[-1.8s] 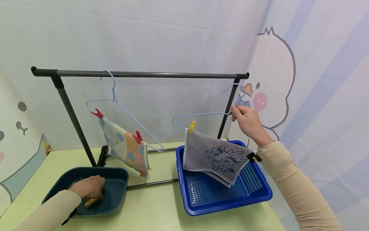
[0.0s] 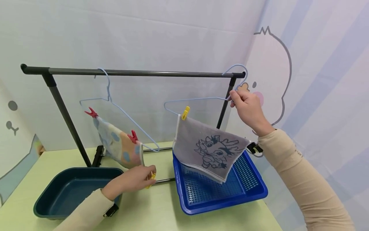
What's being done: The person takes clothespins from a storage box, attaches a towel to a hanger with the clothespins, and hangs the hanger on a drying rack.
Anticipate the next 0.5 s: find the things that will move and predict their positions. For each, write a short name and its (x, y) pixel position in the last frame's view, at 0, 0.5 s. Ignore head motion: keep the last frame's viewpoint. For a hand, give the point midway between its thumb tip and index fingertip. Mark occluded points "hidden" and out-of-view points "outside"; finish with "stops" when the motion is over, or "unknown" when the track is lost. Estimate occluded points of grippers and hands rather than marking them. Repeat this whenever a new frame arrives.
yellow clothespin: (152, 178) (162, 170)
left hand: (155, 183) (163, 177)

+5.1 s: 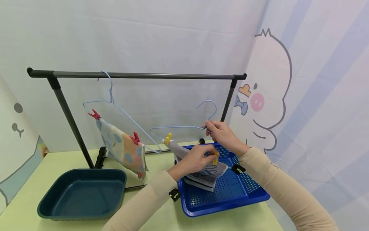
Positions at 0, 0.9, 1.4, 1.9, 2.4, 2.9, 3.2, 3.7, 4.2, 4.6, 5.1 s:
light blue wire hanger: (199, 127) (200, 127) (200, 127) (200, 128) (200, 128) (202, 128) (201, 129) (202, 128) (203, 128) (204, 128) (206, 130)
yellow clothespin: (216, 159) (221, 160) (223, 160) (224, 161) (224, 159) (224, 159) (224, 160) (225, 160) (227, 160) (227, 161) (229, 162)
left hand: (219, 158) (225, 161) (227, 163) (228, 164) (228, 165) (229, 164) (228, 164) (230, 165) (230, 163) (222, 156) (205, 141)
right hand: (204, 126) (205, 126) (205, 126) (206, 127) (206, 127) (207, 127) (206, 127) (208, 127) (208, 127) (210, 127) (211, 128)

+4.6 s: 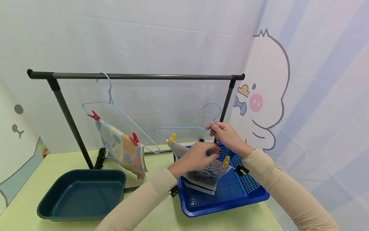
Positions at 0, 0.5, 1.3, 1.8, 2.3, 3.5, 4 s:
light blue wire hanger: (203, 128) (205, 130) (207, 132) (208, 133) (210, 129) (207, 110) (205, 102)
gray towel with dragon print: (205, 175) (204, 172) (205, 173) (206, 173) (205, 171) (202, 154) (201, 148)
yellow clothespin: (172, 139) hidden hidden hidden hidden (174, 128) (173, 119)
yellow clothespin: (226, 161) (228, 161) (231, 162) (232, 163) (234, 158) (231, 140) (229, 133)
left hand: (221, 156) (204, 141) (197, 130) (197, 137) (197, 132) (193, 110) (192, 103)
right hand: (208, 127) (210, 128) (212, 131) (213, 132) (217, 132) (221, 115) (219, 107)

